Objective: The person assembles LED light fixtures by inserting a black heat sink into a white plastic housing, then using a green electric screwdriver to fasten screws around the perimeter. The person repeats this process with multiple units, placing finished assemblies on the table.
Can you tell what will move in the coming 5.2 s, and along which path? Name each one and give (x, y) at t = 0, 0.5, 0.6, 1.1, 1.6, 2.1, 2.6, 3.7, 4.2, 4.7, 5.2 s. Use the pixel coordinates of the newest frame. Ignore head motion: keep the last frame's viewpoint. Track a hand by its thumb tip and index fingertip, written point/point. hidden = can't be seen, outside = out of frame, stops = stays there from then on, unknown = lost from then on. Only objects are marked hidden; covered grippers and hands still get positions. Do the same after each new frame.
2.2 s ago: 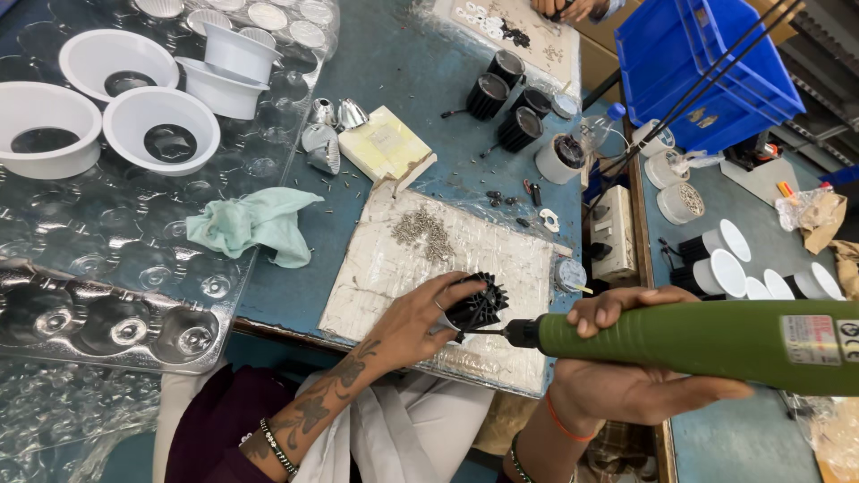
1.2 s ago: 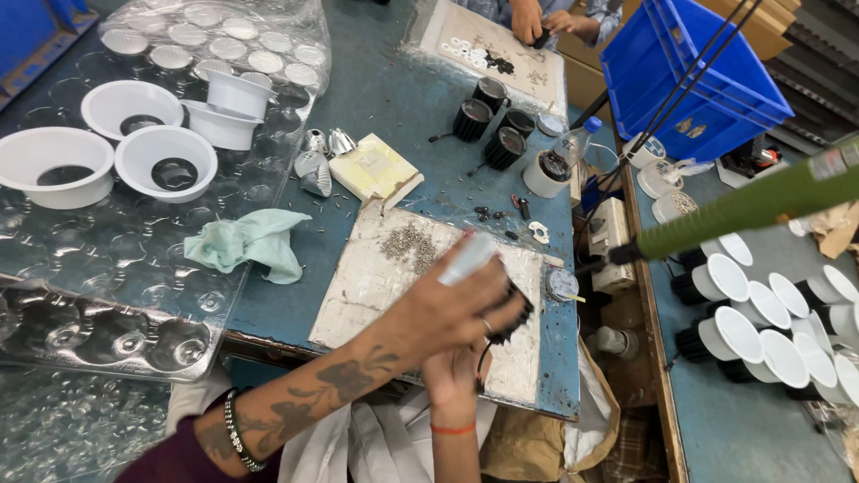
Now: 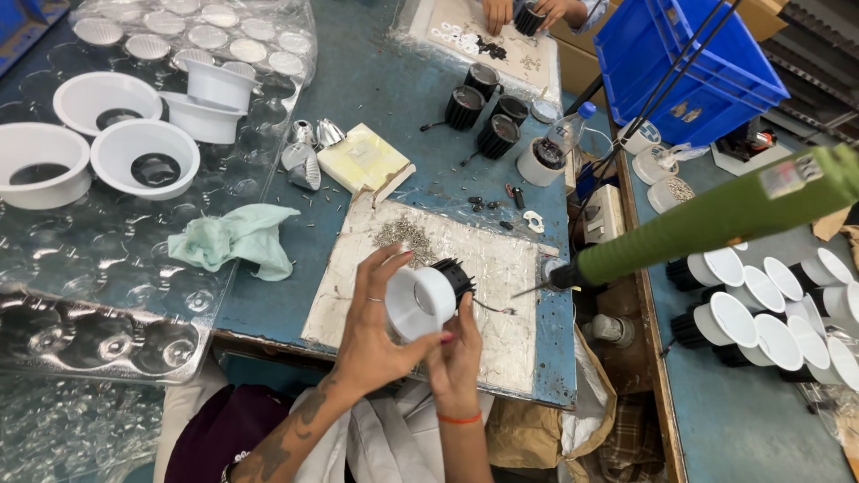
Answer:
green electric screwdriver: (711, 219) (711, 219) (711, 219) (711, 219) (711, 219) (711, 219) (679, 228) (674, 253) (663, 282) (634, 287) (663, 292)
light fixture with black heat sink and white housing: (429, 295) (422, 262) (426, 281) (456, 311) (434, 310) stops
left hand: (440, 333)/(403, 258) (430, 292)/(414, 208) (432, 327)/(420, 242) (382, 333)/(377, 321) (375, 278)/(373, 275) (365, 261)/(363, 255) (358, 252)/(360, 245) (350, 256)/(352, 247) (322, 235)/(319, 219) (328, 221)/(323, 218) (391, 318)/(382, 307)
right hand: (470, 295)/(439, 281) (469, 295)/(457, 290) (461, 281)/(449, 277) (445, 319)/(492, 285) (412, 334)/(486, 283) (576, 296)/(619, 260) (767, 296)/(702, 225) (698, 311)/(614, 267) (667, 319)/(597, 271) (658, 314)/(590, 270) (758, 359)/(649, 313)

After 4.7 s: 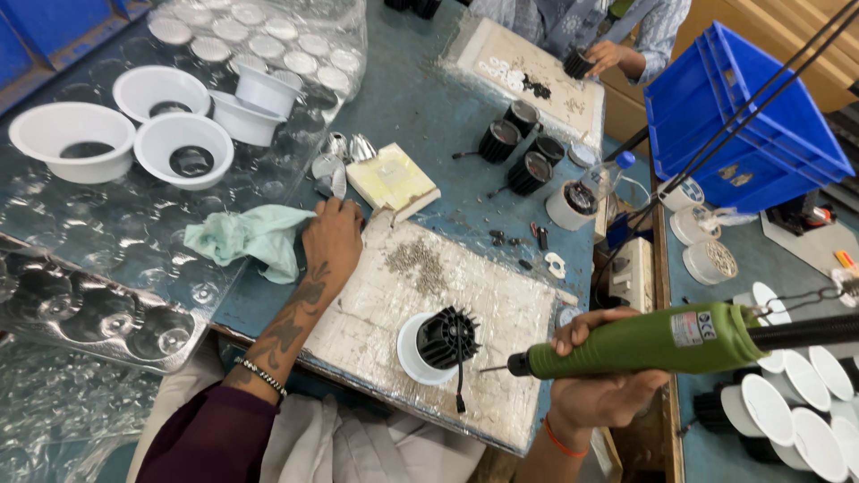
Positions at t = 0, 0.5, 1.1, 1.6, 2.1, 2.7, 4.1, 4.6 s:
green electric screwdriver: (638, 345) (685, 372) (638, 387) (628, 389) (618, 368) (600, 336) (565, 313) (555, 296)
light fixture with black heat sink and white housing: (438, 342) (438, 342) (438, 342) (438, 342) (446, 329) (446, 329) (450, 329) (456, 331)
small metal screw: hidden hidden (444, 404) (445, 394) (445, 351) (446, 346) hidden hidden
left hand: (359, 221)/(354, 217) (399, 326)/(392, 313) (432, 402)/(412, 376) (448, 403)/(434, 377) (446, 361)/(430, 317) (447, 359)/(431, 324) (452, 370)/(469, 318) (455, 366)/(475, 321)
right hand: (667, 379)/(605, 320) (768, 450)/(659, 377) (770, 482)/(645, 385) outside/(651, 391) outside/(640, 369) (698, 435)/(628, 350) (661, 405)/(603, 330) (662, 409)/(602, 328)

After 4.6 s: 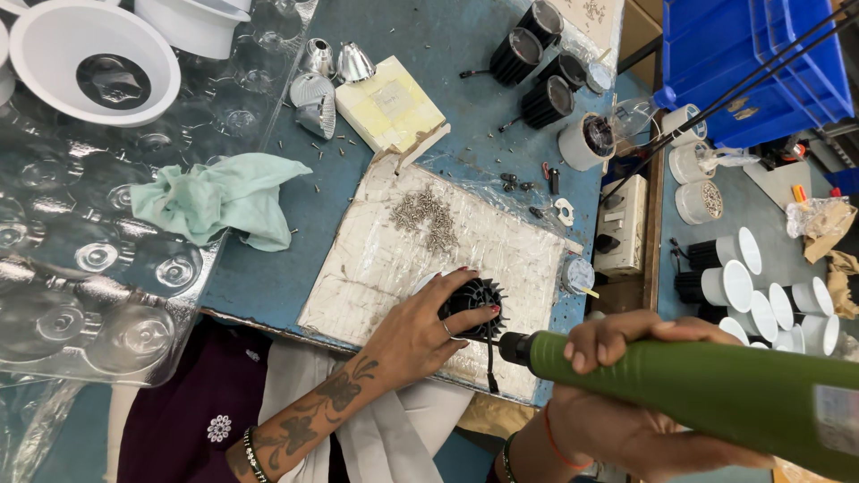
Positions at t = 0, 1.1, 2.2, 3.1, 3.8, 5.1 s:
green electric screwdriver: (691, 384) (709, 405) (693, 392) (697, 375) (692, 392) (713, 405)
right hand: (754, 473)/(658, 342) outside/(666, 352) (705, 441)/(649, 356) (762, 462)/(643, 340) (741, 477)/(635, 350) outside/(661, 356)

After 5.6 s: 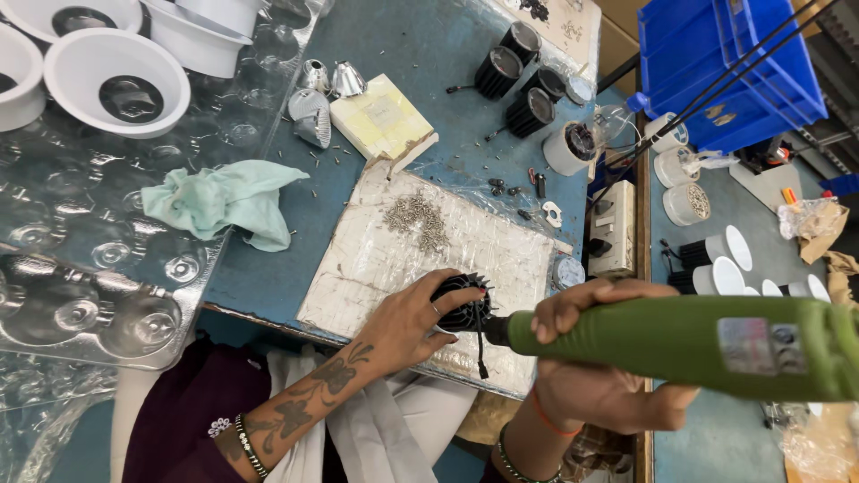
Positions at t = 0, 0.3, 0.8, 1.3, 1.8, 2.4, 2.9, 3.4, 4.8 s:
green electric screwdriver: (671, 339) (666, 384) (712, 364) (809, 455) (775, 434) (751, 437) (734, 421) (717, 418) (681, 408)
light fixture with black heat sink and white housing: (458, 302) (465, 311) (459, 309) (438, 311) (401, 315) (418, 309) (432, 312) stops
left hand: (454, 342)/(480, 291) (456, 350)/(486, 299) (452, 349)/(480, 297) (444, 327)/(431, 269) (350, 271)/(410, 264) (432, 340)/(442, 277) (425, 355)/(439, 263) (429, 348)/(432, 270) (431, 349)/(432, 276)
right hand: (699, 415)/(611, 310) (669, 427)/(639, 331) (753, 425)/(646, 331) outside/(739, 396) (806, 480)/(695, 373) outside/(687, 379) (778, 474)/(677, 372) outside/(687, 374) (734, 477)/(636, 350)

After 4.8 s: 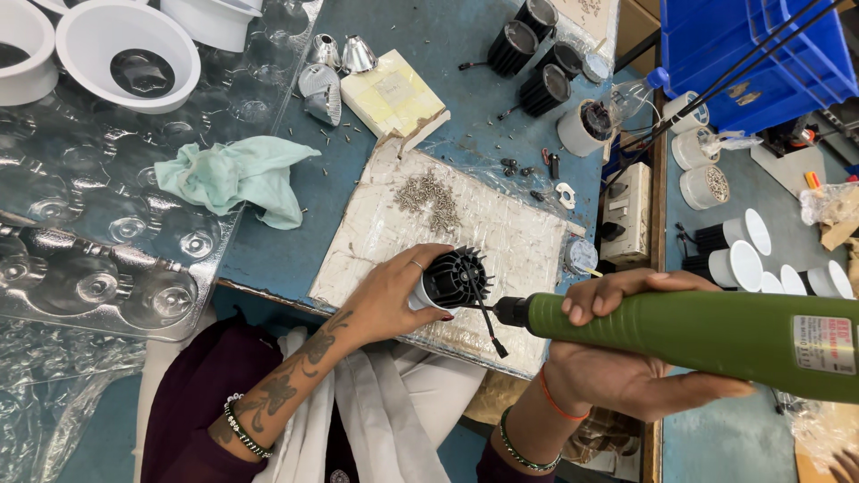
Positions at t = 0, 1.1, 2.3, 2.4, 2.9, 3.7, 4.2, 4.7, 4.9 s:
green electric screwdriver: (691, 333) (711, 313) (722, 305) (717, 299) outside hidden hidden hidden hidden
light fixture with black heat sink and white housing: (450, 280) (453, 281) (451, 277) (450, 275) (435, 277) (389, 299) (410, 296) (420, 286) (424, 293)
left hand: (449, 318)/(449, 248) (461, 315)/(451, 247) (454, 314)/(449, 242) (455, 312)/(449, 240) (454, 309)/(435, 245) (327, 266)/(397, 264) (356, 279)/(396, 267) (396, 306)/(394, 266) (409, 324)/(392, 267)
right hand: (742, 401)/(647, 299) (735, 423)/(629, 307) (731, 416)/(619, 300) (705, 417)/(617, 300) outside/(809, 321) (320, 405)/(355, 311) (401, 343)/(390, 317) (463, 306)/(449, 294) (469, 318)/(457, 296)

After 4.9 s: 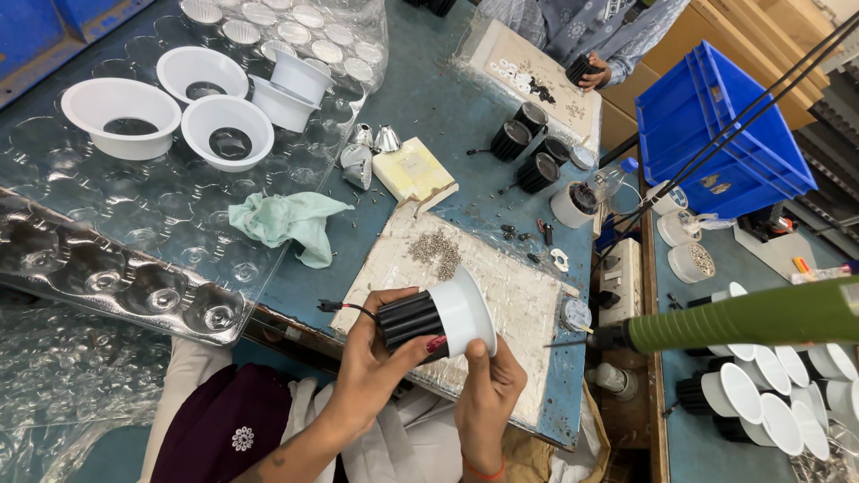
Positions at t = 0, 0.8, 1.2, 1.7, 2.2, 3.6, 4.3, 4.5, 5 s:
light fixture with black heat sink and white housing: (440, 318) (465, 335) (444, 376) (430, 381) (435, 383) outside hidden hidden hidden
left hand: (430, 340)/(415, 294) (437, 416)/(444, 296) (359, 432)/(421, 321) (420, 414)/(431, 330) (424, 405)/(432, 333) (314, 329)/(325, 299) (472, 319)/(476, 288) (528, 266)/(535, 238) (539, 201)/(544, 182)
right hand: (478, 342)/(467, 327) (512, 344)/(493, 324) (452, 428)/(437, 396) (388, 432)/(456, 317) (412, 400)/(454, 316) outside (547, 359)/(555, 355) (489, 309)/(499, 303) (482, 313)/(485, 316)

